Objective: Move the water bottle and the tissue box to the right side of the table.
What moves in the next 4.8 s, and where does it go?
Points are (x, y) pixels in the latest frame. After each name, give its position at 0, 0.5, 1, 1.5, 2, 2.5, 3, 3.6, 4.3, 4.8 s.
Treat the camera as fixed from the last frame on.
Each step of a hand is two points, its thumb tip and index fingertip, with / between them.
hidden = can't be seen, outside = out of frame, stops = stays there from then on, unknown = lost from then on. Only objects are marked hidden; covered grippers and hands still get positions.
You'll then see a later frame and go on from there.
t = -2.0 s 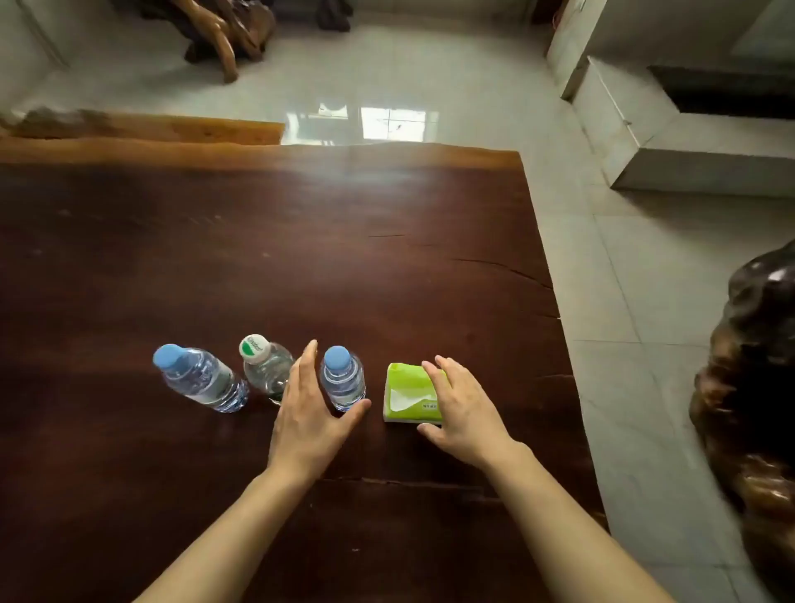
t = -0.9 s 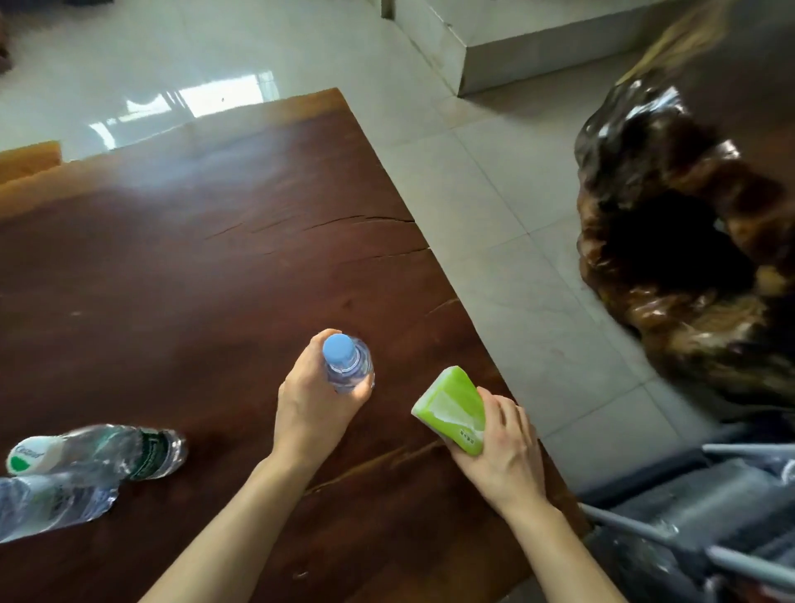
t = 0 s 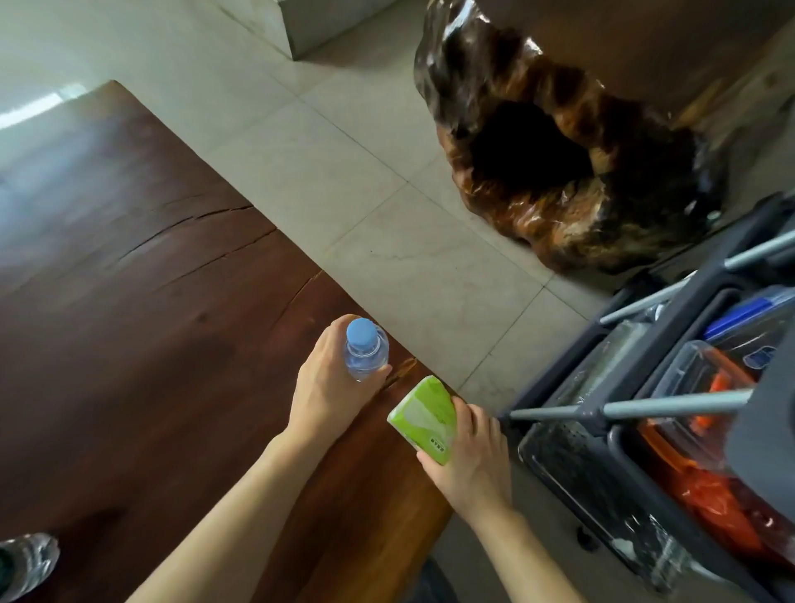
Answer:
green-label water bottle: (22, 566) (22, 566) (22, 566) outside (53, 482) (256, 328) (310, 302) (313, 306) (306, 301) (306, 301)
blue-capped water bottle: outside outside outside outside outside (150, 311) (256, 253) (256, 257) stops
left hand: (389, 370)/(362, 325) (254, 450)/(247, 439) outside outside outside (158, 318)/(112, 299) (269, 262)/(239, 233) (265, 280)/(228, 240) (159, 579)/(141, 543) outside
right hand: (412, 456)/(456, 401) (374, 454)/(378, 428) (105, 585)/(75, 549) outside outside/(3, 485) (212, 353)/(247, 309) (271, 312)/(317, 286) (275, 328)/(338, 302) (305, 542)/(313, 494) outside

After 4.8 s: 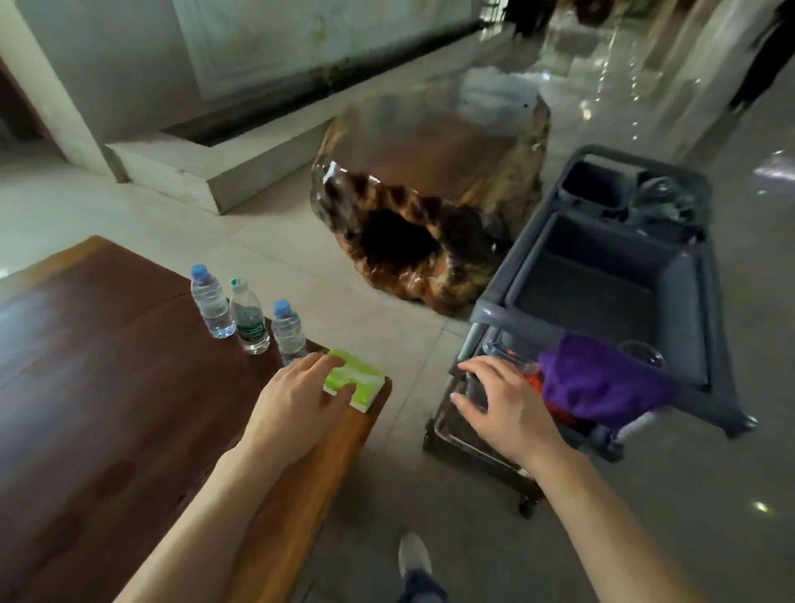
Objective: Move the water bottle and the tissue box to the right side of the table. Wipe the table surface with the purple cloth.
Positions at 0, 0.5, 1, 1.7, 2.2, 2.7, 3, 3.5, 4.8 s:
purple cloth: (602, 379) (602, 379) (608, 372) (536, 316) (303, 482) (261, 566) (267, 517) (269, 501) (208, 511)
left hand: (354, 381)/(346, 363) (574, 371)/(566, 338) (580, 365)/(587, 339) (492, 290)/(491, 286) (247, 489)/(223, 494) (190, 602)/outside (222, 554)/(202, 547) outside outside
right hand: (455, 395)/(460, 365) (644, 408)/(663, 376) (641, 385)/(635, 359) (569, 278)/(561, 285) (302, 416)/(304, 426) (249, 507)/(247, 502) (259, 475)/(254, 460) (240, 525)/(237, 488) (172, 528)/(176, 499)

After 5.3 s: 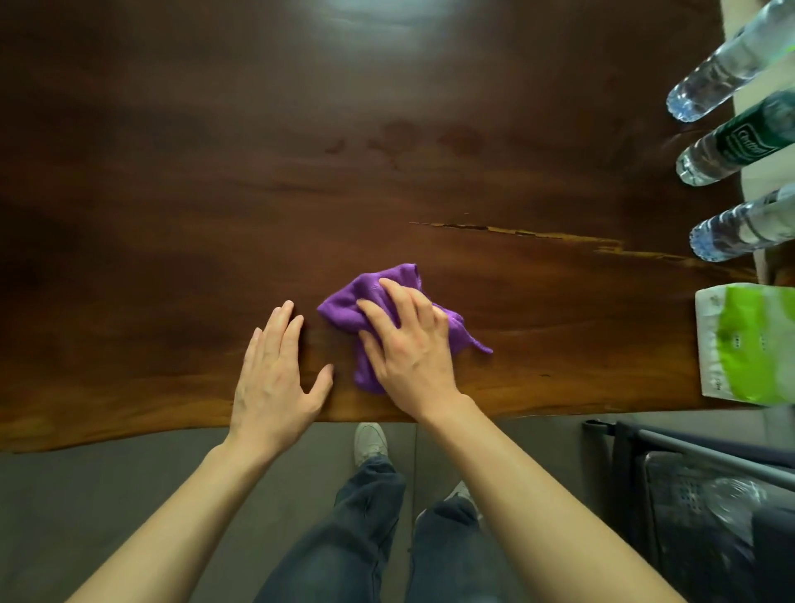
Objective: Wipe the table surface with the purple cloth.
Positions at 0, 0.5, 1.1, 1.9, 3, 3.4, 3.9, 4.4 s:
purple cloth: (395, 323) (568, 336) (395, 316) (545, 175) (543, 167) (449, 152) (354, 174) (453, 310)
left hand: (327, 369)/(297, 320) (330, 367)/(301, 318) (323, 359)/(303, 315) (329, 203)/(302, 168) (331, 215)/(298, 176) (330, 214)/(297, 175) (320, 226)/(296, 192) (352, 315)/(328, 273)
right hand: (370, 330)/(373, 302) (548, 316)/(568, 300) (370, 313)/(376, 280) (529, 135)/(549, 115) (518, 138)/(540, 120) (420, 129)/(438, 107) (333, 161)/(330, 140) (427, 301)/(442, 263)

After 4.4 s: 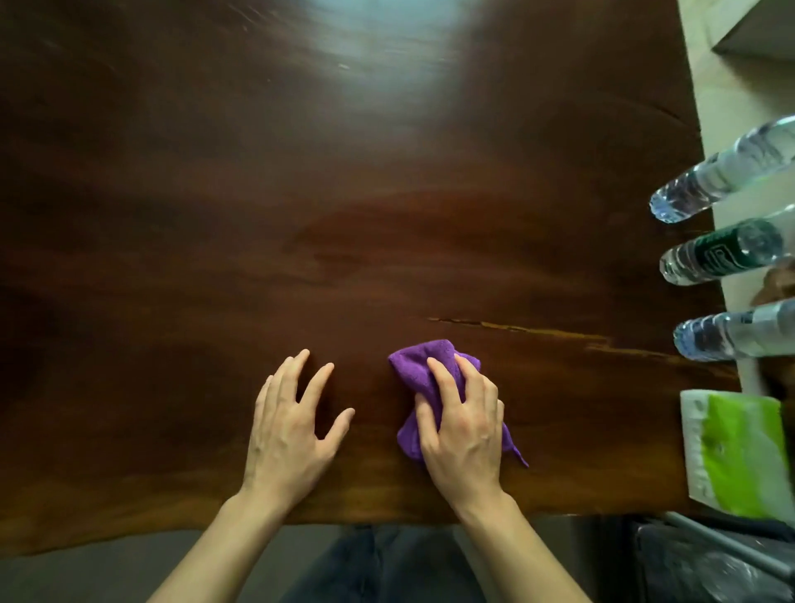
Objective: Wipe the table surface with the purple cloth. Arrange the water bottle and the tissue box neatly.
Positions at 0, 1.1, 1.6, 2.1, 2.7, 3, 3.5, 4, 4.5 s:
blue-capped water bottle: (745, 333) (745, 333) (769, 317) (756, 320) (505, 202) (472, 168) stops
green tissue pack: (733, 454) (733, 454) (715, 420) (711, 411) (594, 272) (551, 219) (544, 218) (561, 219) (561, 219)
purple cloth: (447, 398) (435, 441) stops
left hand: (348, 413)/(326, 368) (626, 389)/(624, 364) (787, 374)/(781, 299) (788, 350)/(759, 306) (530, 226)/(495, 187) (497, 187)/(460, 156) (486, 201)/(455, 153) (477, 293)/(473, 263) (651, 247)/(648, 237)
right hand: (422, 400)/(437, 362) (789, 484)/outside (692, 436)/(785, 427) (697, 430)/(770, 406) (592, 309)/(610, 245) (555, 251)/(555, 191) (544, 259)/(543, 174) (623, 298)/(633, 273) (755, 313)/(783, 297)

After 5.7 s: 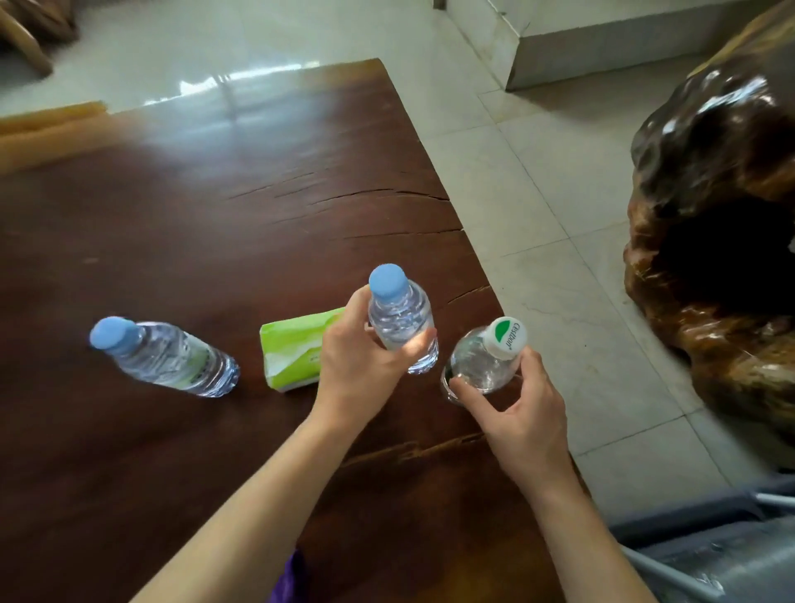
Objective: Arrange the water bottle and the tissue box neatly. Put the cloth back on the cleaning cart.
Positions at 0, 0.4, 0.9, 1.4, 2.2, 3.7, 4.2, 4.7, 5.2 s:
green-label water bottle: (484, 361) (354, 459) (120, 462) (80, 377) (85, 381) (85, 381) (85, 381) hidden hidden
blue-capped water bottle: (402, 318) (241, 458) (21, 501) outside (44, 397) (44, 397) (44, 397) hidden hidden
purple cloth: (287, 579) (287, 579) (287, 579) (287, 579) (287, 579) outside outside hidden hidden
left hand: (431, 330)/(400, 299) (252, 494)/(209, 452) outside outside outside outside outside unknown
right hand: (455, 386)/(491, 344) (313, 510)/(362, 437) (67, 523)/(117, 444) (19, 425)/(79, 355) (143, 513)/(169, 455) outside outside unknown

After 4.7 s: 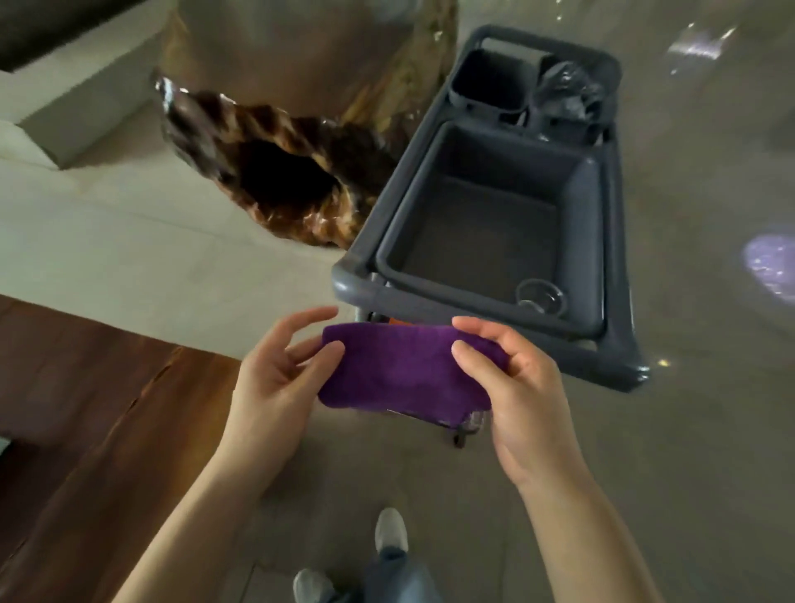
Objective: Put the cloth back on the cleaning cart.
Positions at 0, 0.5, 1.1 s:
purple cloth: (407, 370) (518, 320) (487, 345)
left hand: (330, 344)/(337, 309) (465, 259)/(471, 234) (462, 328)/(453, 297)
right hand: (456, 351)/(458, 319) (580, 288)/(582, 259) (516, 348)/(523, 313)

